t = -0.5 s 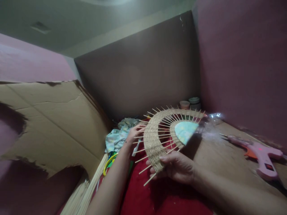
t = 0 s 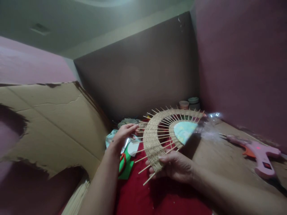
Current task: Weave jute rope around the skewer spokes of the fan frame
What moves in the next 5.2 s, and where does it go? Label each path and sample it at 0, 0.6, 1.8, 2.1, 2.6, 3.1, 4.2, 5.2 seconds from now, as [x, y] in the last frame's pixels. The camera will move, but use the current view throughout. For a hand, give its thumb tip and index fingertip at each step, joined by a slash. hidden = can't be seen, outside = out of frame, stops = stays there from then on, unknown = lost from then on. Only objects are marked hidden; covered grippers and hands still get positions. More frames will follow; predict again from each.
woven semicircular fan frame with skewer spokes: [170, 133] [170, 132] [158, 143] [163, 147] [161, 152] [158, 153] [160, 148] [159, 147]
jute rope strand: [140, 131] [148, 126] [134, 133] [134, 141] [135, 148] [137, 148] [137, 138] [134, 130]
left hand: [139, 126]/[140, 129] [152, 128]/[146, 132] [130, 142]/[131, 146] [134, 146]/[136, 148] [135, 155]/[138, 159] [135, 155]/[137, 158] [135, 148]/[137, 152] [136, 148]/[136, 151]
right hand: [160, 161]/[151, 154] [158, 163]/[149, 154] [145, 128]/[143, 130] [134, 110]/[130, 110] [149, 147]/[142, 149] [153, 145]/[150, 149] [150, 102]/[148, 104] [136, 119]/[141, 119]

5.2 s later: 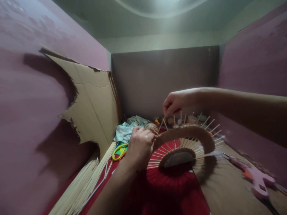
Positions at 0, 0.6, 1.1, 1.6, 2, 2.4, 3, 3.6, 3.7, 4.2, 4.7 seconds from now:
woven semicircular fan frame with skewer spokes: [177, 144] [177, 143] [181, 144] [183, 143] [183, 143] [184, 143] [196, 143] [187, 141] [187, 140] [186, 139] [198, 140]
jute rope strand: [161, 124] [168, 123] [173, 127] [177, 122] [184, 120] [182, 123] [185, 125] [193, 118] [196, 117] [196, 122] [197, 125]
left hand: [156, 140]/[155, 143] [156, 139]/[155, 144] [167, 136]/[164, 119] [176, 127]/[174, 126] [176, 129]/[173, 128] [177, 131]/[175, 130] [187, 132]/[185, 116] [187, 124]/[189, 128] [187, 124]/[189, 128] [187, 124]/[188, 128] [193, 119]/[192, 103]
right hand: [166, 116]/[170, 117] [174, 116]/[175, 119] [179, 125]/[179, 124] [181, 118]/[183, 119] [192, 114]/[194, 114] [186, 117]/[190, 116] [190, 125]/[190, 124] [199, 114]/[203, 114] [204, 112]/[207, 112] [204, 122]/[206, 121] [204, 127]/[205, 126]

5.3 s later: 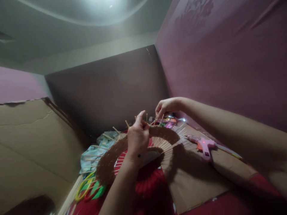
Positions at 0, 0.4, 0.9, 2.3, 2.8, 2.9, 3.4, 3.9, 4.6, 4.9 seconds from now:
woven semicircular fan frame with skewer spokes: [143, 146] [143, 146] [143, 147] [136, 145] [133, 145] [133, 145] [123, 142] [122, 144] [128, 143] [128, 143]
jute rope strand: [154, 122] [158, 122] [156, 126] [162, 119] [161, 120] [160, 121] [154, 123] hidden hidden hidden
left hand: [147, 126]/[145, 111] [147, 125]/[145, 111] [147, 126]/[147, 113] [149, 125]/[149, 110] [146, 123]/[146, 107] [146, 123]/[145, 107] [127, 121]/[117, 102] [128, 120]/[119, 103] [133, 120]/[136, 117] [141, 121]/[144, 123]
right hand: [158, 120]/[159, 119] [166, 118]/[169, 117] [163, 129]/[163, 126] [169, 117]/[171, 116] [170, 118]/[170, 118] [169, 121]/[168, 120] [159, 127]/[155, 124] [165, 151]/[157, 142] [160, 135]/[158, 138] [159, 136]/[158, 138]

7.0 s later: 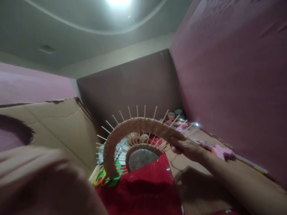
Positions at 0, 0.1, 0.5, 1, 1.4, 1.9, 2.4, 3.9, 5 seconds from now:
woven semicircular fan frame with skewer spokes: [140, 142] [141, 140] [140, 140] [139, 140] [139, 141] [138, 141] [138, 141] [133, 143] [132, 140]
jute rope strand: hidden hidden hidden [181, 133] [179, 124] [183, 129] [186, 136] [182, 133] [182, 125]
right hand: [170, 138]/[170, 141] [170, 138]/[167, 138] [169, 140]/[162, 134] [187, 140]/[176, 133] [190, 120]/[191, 124] [186, 125]/[183, 127] [185, 133]/[184, 132] [178, 132]/[174, 132] [189, 125]/[189, 125]

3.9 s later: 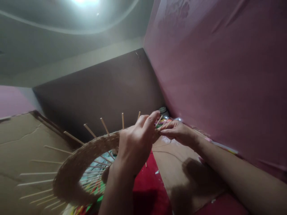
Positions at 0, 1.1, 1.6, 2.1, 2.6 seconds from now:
woven semicircular fan frame with skewer spokes: [108, 158] [107, 154] [105, 153] stops
jute rope strand: [164, 133] [163, 124] [162, 129] [162, 123] [162, 123]
left hand: [154, 127]/[158, 113] [149, 128]/[150, 111] [148, 126]/[147, 110] stops
right hand: [160, 133]/[156, 133] [169, 123]/[169, 124] [169, 129]/[168, 129] [169, 120]/[167, 122] [169, 122]/[170, 123]

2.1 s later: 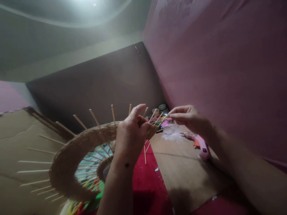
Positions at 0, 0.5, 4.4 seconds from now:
woven semicircular fan frame with skewer spokes: [101, 152] [101, 152] [117, 142]
jute rope strand: [162, 120] [162, 120] [156, 154]
left hand: [147, 124]/[146, 107] [147, 123]/[146, 106] [128, 163]/[125, 166]

